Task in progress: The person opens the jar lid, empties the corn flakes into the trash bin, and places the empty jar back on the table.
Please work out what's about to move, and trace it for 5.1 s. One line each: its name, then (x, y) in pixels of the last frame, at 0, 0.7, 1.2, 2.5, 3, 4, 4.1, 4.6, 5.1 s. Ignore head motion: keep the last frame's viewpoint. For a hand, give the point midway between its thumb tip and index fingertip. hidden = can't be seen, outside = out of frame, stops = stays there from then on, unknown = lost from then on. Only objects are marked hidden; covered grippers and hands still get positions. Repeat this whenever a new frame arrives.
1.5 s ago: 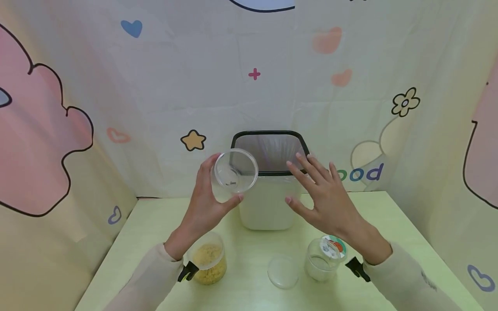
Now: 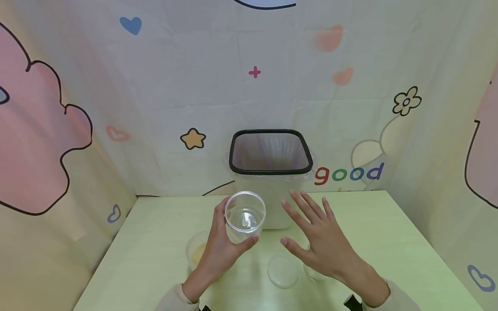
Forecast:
empty clear plastic jar: (245, 216) (249, 232) (249, 239) (253, 255) stops
left hand: (247, 213) (249, 229) (250, 235) (252, 247) (252, 245) (257, 235) (258, 236) (259, 235) (250, 232)
right hand: (282, 217) (278, 228) (275, 234) (276, 241) stops

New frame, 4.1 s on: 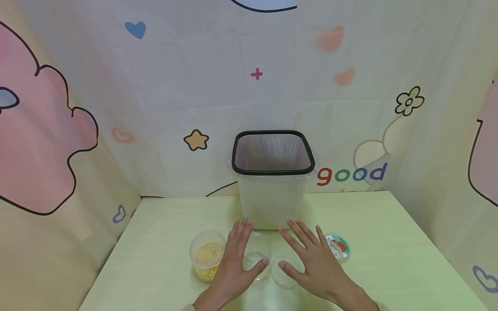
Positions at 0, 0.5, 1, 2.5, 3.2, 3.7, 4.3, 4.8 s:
clear jar of corn flakes: (208, 257) (208, 257) (208, 257) (208, 257) (211, 254) (211, 253) (211, 239) (223, 229)
translucent round plastic lid: (208, 248) (208, 248) (208, 248) (208, 248) (209, 246) (209, 245) (211, 233) (225, 224)
left hand: (261, 236) (262, 235) (253, 231) (208, 236) (210, 247) (214, 246) (216, 233) (229, 226)

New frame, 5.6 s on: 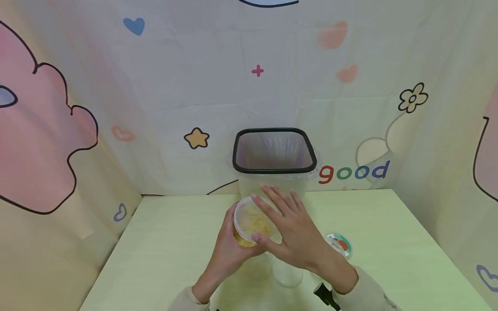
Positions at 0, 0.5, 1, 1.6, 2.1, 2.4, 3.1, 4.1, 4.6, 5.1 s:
clear jar of corn flakes: (252, 225) (261, 224) (264, 222) (265, 224) stops
translucent round plastic lid: (255, 219) (267, 218) (271, 217) (273, 217) (274, 220) (274, 221) (277, 223) stops
left hand: (256, 218) (268, 217) (270, 216) (274, 216) (272, 217) (272, 217) (275, 222) (273, 220) stops
right hand: (254, 212) (255, 212) (256, 209) (260, 208) (259, 211) (260, 213) (262, 223) (267, 206) (266, 209) (267, 223)

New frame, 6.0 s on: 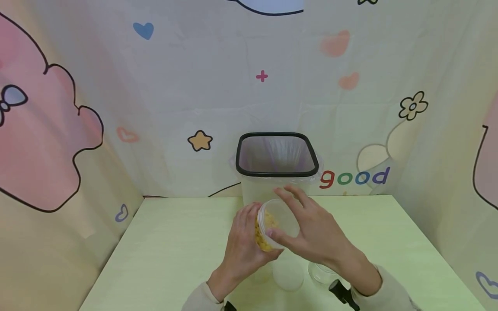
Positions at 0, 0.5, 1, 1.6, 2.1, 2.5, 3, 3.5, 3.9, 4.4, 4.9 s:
right hand: (271, 206) (267, 211) (269, 227) (269, 209) (266, 209) (267, 222) (269, 227) (267, 210) (267, 222) (269, 230) (266, 208)

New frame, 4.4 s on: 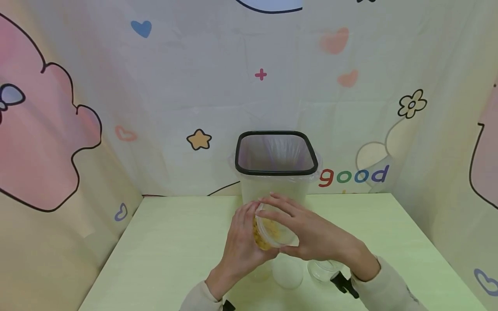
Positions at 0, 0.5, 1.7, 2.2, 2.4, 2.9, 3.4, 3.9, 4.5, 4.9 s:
clear jar of corn flakes: (264, 226) (265, 225) (262, 224) (258, 219) (254, 218) (240, 216) (222, 213) (211, 214) (198, 213) (189, 212)
translucent round plastic lid: (278, 224) (276, 219) (281, 218) (292, 216) (295, 216) (294, 221) (278, 237) (260, 252) (241, 263) (232, 271)
left hand: (271, 221) (271, 220) (268, 217) (260, 215) (256, 214) (242, 212) (226, 210) (216, 210) (204, 210) (195, 210)
right hand: (268, 228) (265, 206) (268, 217) (277, 211) (280, 211) (279, 216) (264, 232) (247, 248) (232, 258) (224, 265)

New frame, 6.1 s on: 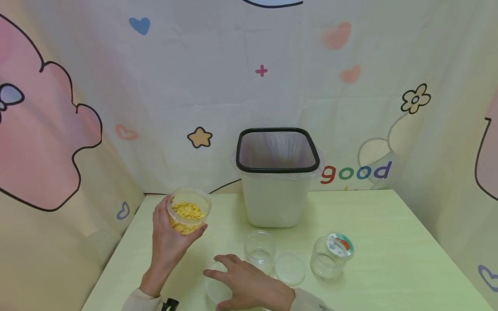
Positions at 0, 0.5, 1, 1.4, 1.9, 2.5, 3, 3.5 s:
empty clear plastic jar: (260, 251) (261, 247) (266, 244) stops
translucent round plastic lid: (221, 287) (225, 282) (231, 277) (233, 276) stops
right hand: (214, 282) (219, 278) (225, 274) (226, 274) (226, 276) (220, 267) (224, 261) (233, 247)

